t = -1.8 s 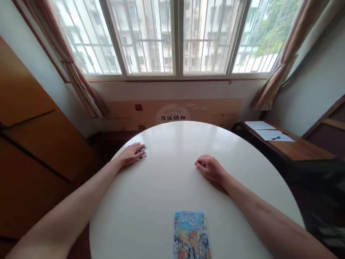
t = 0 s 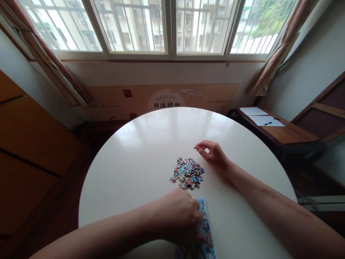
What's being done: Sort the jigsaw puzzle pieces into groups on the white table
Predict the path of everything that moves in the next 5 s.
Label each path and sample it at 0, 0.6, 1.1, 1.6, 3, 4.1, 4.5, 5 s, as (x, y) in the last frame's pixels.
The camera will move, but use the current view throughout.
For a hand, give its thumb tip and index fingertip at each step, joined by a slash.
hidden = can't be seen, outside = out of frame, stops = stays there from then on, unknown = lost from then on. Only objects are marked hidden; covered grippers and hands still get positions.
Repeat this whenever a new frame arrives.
pile of jigsaw pieces: (187, 173) (187, 173) (183, 176) (184, 180) stops
left hand: (202, 241)/(188, 226) (209, 255)/(190, 234) (211, 255)/(190, 236) (211, 255)/(189, 235) (202, 223)/(185, 217) (172, 162)/(179, 164) (170, 159)/(179, 159) (169, 160)/(182, 163)
right hand: (197, 148)/(195, 150) (190, 158)/(184, 156) (181, 179)/(171, 167) (182, 180)/(171, 170) (193, 159)/(185, 150) (197, 162)/(187, 162) (194, 160)/(185, 158) (188, 158)/(181, 156)

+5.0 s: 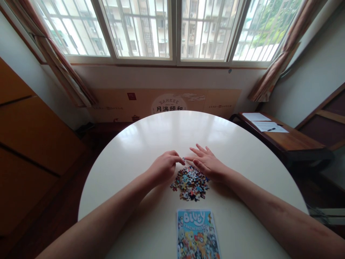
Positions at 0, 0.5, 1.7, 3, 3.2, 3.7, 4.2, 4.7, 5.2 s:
dark blue jigsaw piece: (184, 158) (192, 157) stops
yellowish jigsaw piece: hidden hidden hidden hidden hidden (188, 174) (200, 159) stops
left hand: (172, 162)/(185, 166) (176, 162)/(185, 167) (183, 188)/(187, 185) (182, 187)/(185, 188) (184, 187)/(185, 190) (186, 178)/(185, 176) (184, 197)/(183, 194) (184, 200)/(182, 199) (182, 193)/(186, 191)
right hand: (192, 161)/(185, 159) (200, 154)/(193, 157) (194, 171)/(190, 170) (195, 176)/(194, 179) (193, 185)/(191, 187) (192, 177)/(192, 178) (203, 159)/(202, 162) (204, 153)/(203, 156) (205, 151)/(204, 153)

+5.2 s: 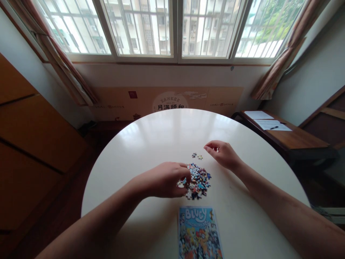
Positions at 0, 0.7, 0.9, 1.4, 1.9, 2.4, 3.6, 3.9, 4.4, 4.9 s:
bluish jigsaw piece: hidden (162, 153) (162, 151) (166, 148) (165, 141) (163, 142) (161, 141) stops
pinkish jigsaw piece: hidden (175, 184) (175, 184) (175, 184) (175, 184) (175, 184) (175, 184) (176, 185) (164, 166) (168, 149)
left hand: (183, 190)/(187, 188) (155, 149)/(162, 149) (157, 151)/(164, 152) (164, 147)/(165, 146) (163, 141)/(164, 141) (161, 142)/(163, 142) (167, 180)/(169, 182) (175, 185)/(174, 183) (160, 165)/(163, 167) (160, 141)/(162, 141)
right hand: (206, 148)/(205, 150) (204, 150)/(203, 152) (203, 150)/(202, 153) (202, 151)/(200, 154) (201, 151)/(200, 154) (201, 153)/(199, 155) (199, 156)/(196, 158) stops

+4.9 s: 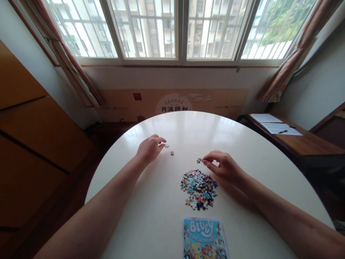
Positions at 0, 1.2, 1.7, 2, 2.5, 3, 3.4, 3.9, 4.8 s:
pinkish jigsaw piece: (172, 153) (172, 153) (169, 146) stops
left hand: (164, 145)/(166, 144) (171, 153)/(171, 151) (164, 145)/(167, 143) (157, 145)/(161, 142) (157, 148)/(162, 145) (158, 149)/(166, 146) (163, 155)/(169, 149) (162, 155)/(168, 146) (162, 155)/(167, 147)
right hand: (205, 162)/(202, 164) (205, 160)/(203, 162) (205, 161)/(202, 163) (206, 160)/(204, 162) (206, 161)/(203, 163) (206, 161)/(203, 163) (205, 161)/(203, 163) (209, 155)/(206, 156) (210, 155)/(205, 154)

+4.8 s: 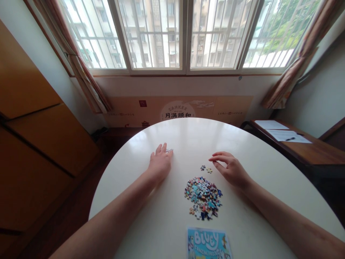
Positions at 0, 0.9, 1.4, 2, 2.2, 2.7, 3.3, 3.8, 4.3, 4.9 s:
dark multicolored jigsaw piece: hidden hidden hidden hidden hidden (200, 178) (216, 169) stops
dark multicolored jigsaw piece: hidden hidden hidden hidden hidden hidden hidden (189, 180) (172, 158) (159, 153)
left hand: (166, 161)/(171, 153) (185, 175)/(194, 178) (191, 185)/(194, 181) (190, 185)/(192, 183) (190, 183)/(191, 182) (200, 182)/(197, 180) (187, 182)/(190, 180) (188, 185)/(190, 182) (172, 156)/(173, 157) (157, 153)/(159, 154)
right hand: (214, 162)/(209, 161) (213, 171)/(202, 166) (212, 169)/(206, 163) (211, 171)/(203, 169) (210, 172)/(202, 171) (204, 178)/(204, 180) (218, 165)/(219, 170) (216, 164)/(213, 164) stops

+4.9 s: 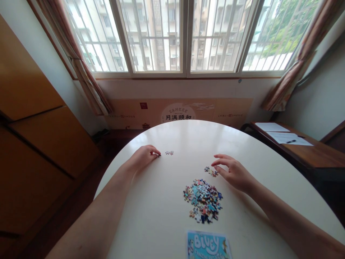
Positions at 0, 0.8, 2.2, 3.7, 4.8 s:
left hand: (157, 155)/(160, 156) (161, 153)/(164, 152) (171, 148)/(172, 149) (181, 162)/(180, 166) (176, 169)/(175, 160)
right hand: (216, 167)/(212, 168) (215, 168)/(211, 169) (208, 189)/(208, 185) (212, 168)/(209, 168) (212, 170)/(208, 172)

